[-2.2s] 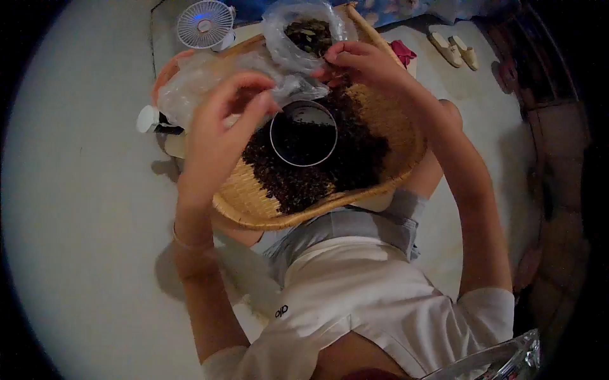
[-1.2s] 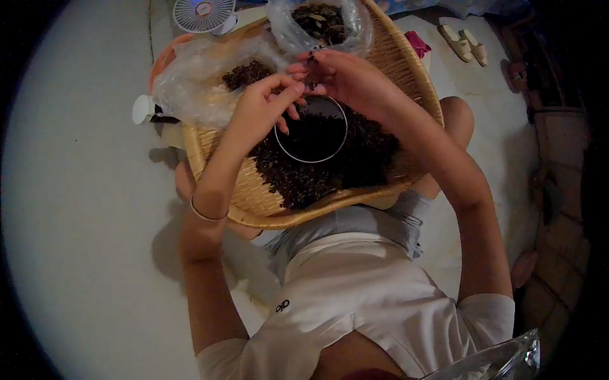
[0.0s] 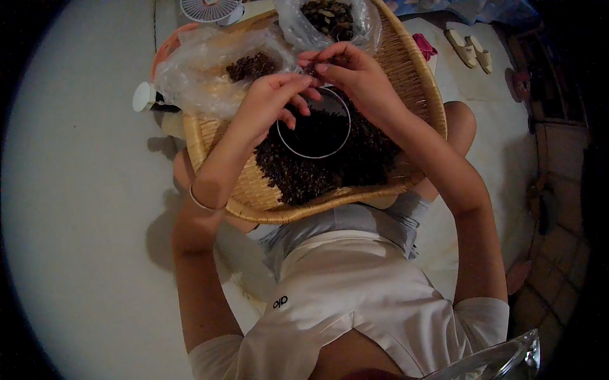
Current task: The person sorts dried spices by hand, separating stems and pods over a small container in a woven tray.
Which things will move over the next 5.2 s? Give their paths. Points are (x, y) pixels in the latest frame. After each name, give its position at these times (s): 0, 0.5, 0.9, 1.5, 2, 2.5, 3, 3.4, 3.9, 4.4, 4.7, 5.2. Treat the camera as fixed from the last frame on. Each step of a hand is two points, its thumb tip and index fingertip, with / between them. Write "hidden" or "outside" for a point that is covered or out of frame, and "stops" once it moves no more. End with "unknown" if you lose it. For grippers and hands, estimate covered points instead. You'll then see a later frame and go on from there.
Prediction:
left hand: (307, 79)/(315, 85) (304, 80)/(311, 87) (314, 84)/(313, 87) (311, 85)/(311, 90) (307, 79)/(310, 84) (303, 77)/(307, 81) (298, 77)/(301, 85) (301, 80)/(300, 83) (303, 80)/(305, 70) (297, 78)/(301, 71) stops

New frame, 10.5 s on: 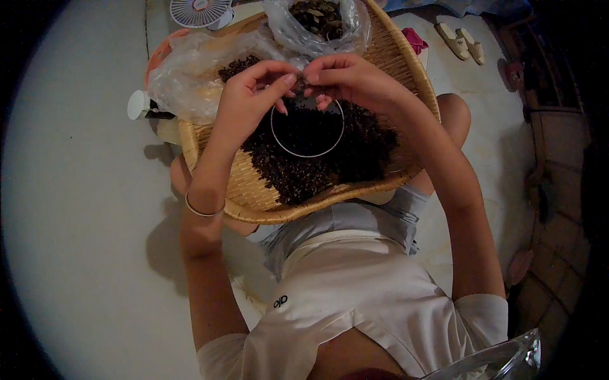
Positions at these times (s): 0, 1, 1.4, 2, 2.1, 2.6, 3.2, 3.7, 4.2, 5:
left hand: (292, 78)/(296, 72) (293, 87)/(299, 71) (288, 84)/(299, 69) (284, 81)/(294, 69) (285, 81)/(294, 68) (293, 86)/(295, 74) (286, 92)/(288, 81) (284, 86)/(285, 63) (295, 91)/(293, 65) (292, 90)/(294, 68)
right hand: (314, 76)/(304, 78) (315, 73)/(307, 76) (314, 72)/(306, 77) (313, 75)/(304, 79) (313, 74)/(304, 79) (314, 69)/(303, 78) (311, 80)/(305, 95) (314, 80)/(311, 87) stops

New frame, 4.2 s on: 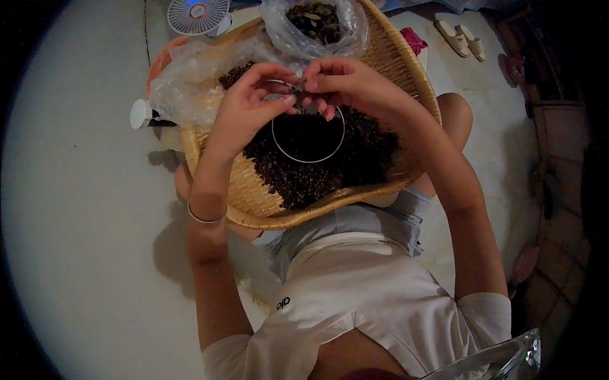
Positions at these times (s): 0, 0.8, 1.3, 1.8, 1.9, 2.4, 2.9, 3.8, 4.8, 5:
small cluster of dried spice pods and stems: (299, 90) (299, 91) (298, 95) (299, 92) (299, 93) (299, 94) (297, 92) (298, 92) (265, 72) (264, 71)
left hand: (292, 100)/(290, 73) (290, 99)/(291, 76) (293, 100)/(293, 81) (292, 100)/(292, 81) (292, 100)/(292, 81) (294, 99)/(291, 83) (290, 96)/(287, 73) (286, 84)/(290, 75) (248, 71)/(254, 62) (246, 72)/(253, 62)
right hand: (311, 83)/(307, 89) (309, 95)/(306, 92) (308, 100)/(305, 99) (309, 95)/(305, 96) (309, 95)/(305, 96) (308, 98)/(305, 98) (310, 89)/(306, 90) (315, 69)/(300, 81) (320, 60)/(285, 83) (319, 58)/(284, 82)

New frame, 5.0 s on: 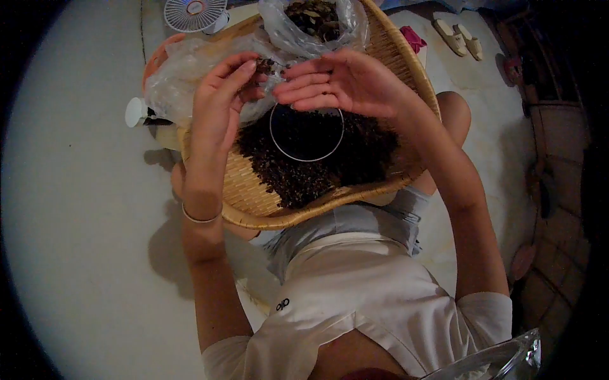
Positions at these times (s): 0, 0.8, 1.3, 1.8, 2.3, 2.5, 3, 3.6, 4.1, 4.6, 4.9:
small cluster of dried spice pods and stems: (265, 66) (266, 64) (262, 63) (248, 60) (287, 73) (289, 75) (288, 86) (292, 83) (295, 85) stops
left hand: (247, 67)/(253, 57) (248, 66)/(254, 56) (245, 65)/(253, 53) (229, 59)/(234, 48) (260, 70)/(263, 55) (268, 75)/(274, 61) (273, 80)/(283, 72) (270, 82)/(282, 77) (279, 84)/(286, 78) (282, 86)/(288, 79) (284, 87)/(290, 78)
right hand: (322, 53)/(285, 77) (305, 141)/(277, 118) (293, 121)/(278, 125) (238, 46)/(220, 57) (301, 64)/(289, 83) (306, 75)/(295, 83) (305, 79)/(298, 90) (316, 63)/(301, 94) (310, 86)/(306, 94) (311, 88)/(305, 95) (310, 90)/(306, 99)

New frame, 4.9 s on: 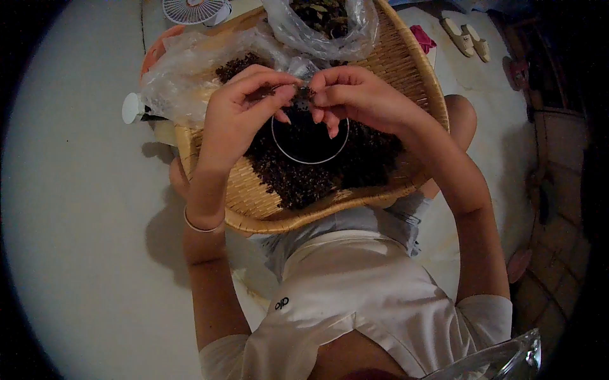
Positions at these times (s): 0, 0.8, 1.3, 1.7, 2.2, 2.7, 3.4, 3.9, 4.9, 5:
small cluster of dried spice pods and stems: (304, 93) (301, 91) (305, 94) (302, 92) (301, 94) (298, 98) (297, 97) (229, 74) hidden hidden
left hand: (289, 92)/(295, 82) (289, 91)/(293, 83) (293, 96)/(299, 86) (291, 94)/(296, 85) (291, 95)/(296, 85) (279, 92)/(289, 86) (277, 91)/(288, 89) (219, 71)/(220, 61) (160, 132)/(137, 127) (129, 149)/(105, 147)
right hand: (317, 96)/(312, 105) (318, 91)/(305, 93) (314, 95)/(309, 95) (318, 88)/(306, 93) (318, 83)/(306, 95) (333, 83)/(308, 106) (320, 83)/(311, 100) (331, 71)/(326, 82) (474, 143)/(454, 84) (447, 121)/(432, 94)

